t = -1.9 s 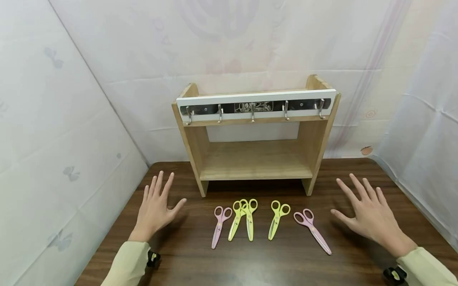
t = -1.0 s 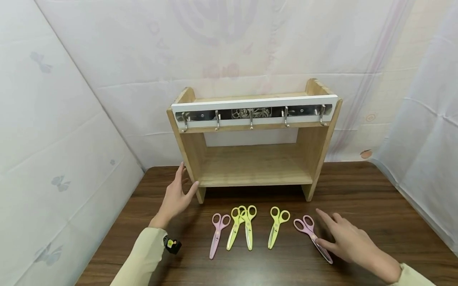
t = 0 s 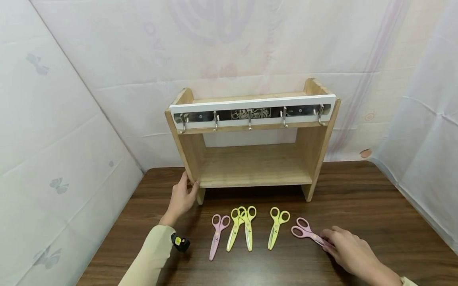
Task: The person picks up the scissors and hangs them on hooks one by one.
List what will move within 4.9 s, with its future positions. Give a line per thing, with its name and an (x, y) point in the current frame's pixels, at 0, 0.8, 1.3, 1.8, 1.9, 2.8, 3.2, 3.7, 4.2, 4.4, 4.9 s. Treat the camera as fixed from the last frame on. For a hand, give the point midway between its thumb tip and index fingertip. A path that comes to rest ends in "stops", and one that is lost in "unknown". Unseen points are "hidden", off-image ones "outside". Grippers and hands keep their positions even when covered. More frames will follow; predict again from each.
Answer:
pink scissors: (312, 235) (315, 221) (326, 164) (323, 140) (323, 139) (318, 140) (315, 139) stops
right hand: (316, 247) (324, 230) (332, 175) (327, 153) (325, 152) (317, 153) (315, 155) (311, 159) (311, 159) (312, 159) (310, 186)

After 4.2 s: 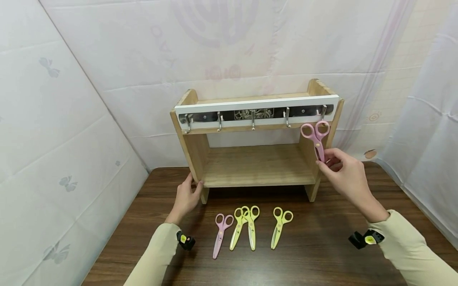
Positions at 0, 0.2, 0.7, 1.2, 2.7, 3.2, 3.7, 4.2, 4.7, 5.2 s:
yellow scissors: (279, 226) (279, 226) (279, 226) (279, 226) (279, 227) (286, 230) (288, 226) (288, 226) (288, 227) (289, 219)
right hand: (314, 159) (315, 160) (313, 187) (283, 214) (269, 235) (284, 244) (294, 233) (294, 234) (296, 236) (298, 224)

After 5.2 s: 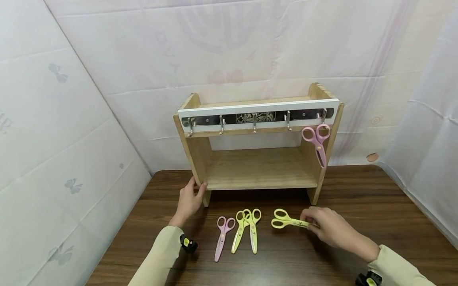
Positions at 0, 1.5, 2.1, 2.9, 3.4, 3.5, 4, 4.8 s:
yellow scissors: (291, 222) (288, 146) stops
right hand: (299, 227) (289, 161) (288, 163) (285, 162) (285, 162) (284, 162) (284, 168) (262, 206)

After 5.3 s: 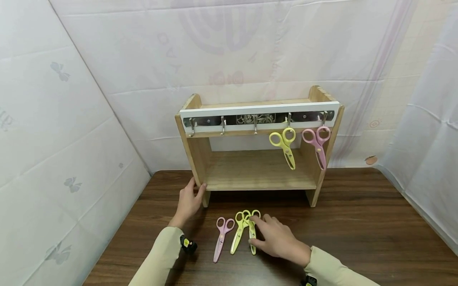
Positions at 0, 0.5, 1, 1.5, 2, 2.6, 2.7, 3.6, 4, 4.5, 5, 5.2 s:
yellow scissors: (252, 230) (254, 229) (255, 228) (262, 227) (263, 229) (262, 231) (262, 231) (260, 189) (258, 163) (256, 149) stops
right hand: (243, 232) (241, 238) (245, 237) (261, 234) (267, 235) (269, 240) (269, 240) (267, 196) (261, 173) (257, 163) (258, 167) (258, 167)

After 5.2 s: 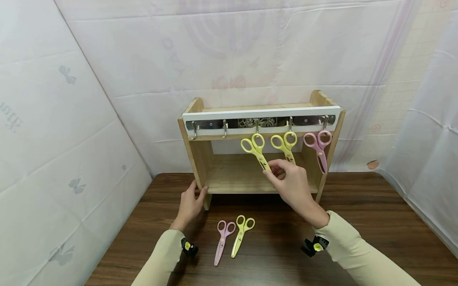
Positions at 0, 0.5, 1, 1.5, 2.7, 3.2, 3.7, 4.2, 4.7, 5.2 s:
yellow scissors: (241, 234) (241, 234) (241, 234) (241, 234) (241, 234) (241, 234) (241, 234) (241, 234) (247, 239) (252, 242)
right hand: (259, 170) (257, 170) (255, 171) (255, 171) (243, 208) (232, 232) (228, 245) (229, 249) (239, 255) (258, 246)

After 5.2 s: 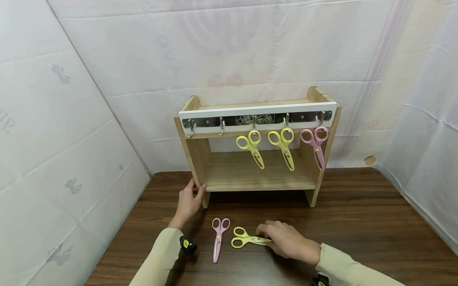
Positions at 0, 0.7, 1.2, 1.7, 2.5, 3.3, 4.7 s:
yellow scissors: (250, 239) (250, 239) (250, 240) (247, 232) (234, 192) (227, 156) (227, 154)
right hand: (256, 242) (260, 245) (261, 245) (259, 227) (247, 194) (235, 170) (230, 172)

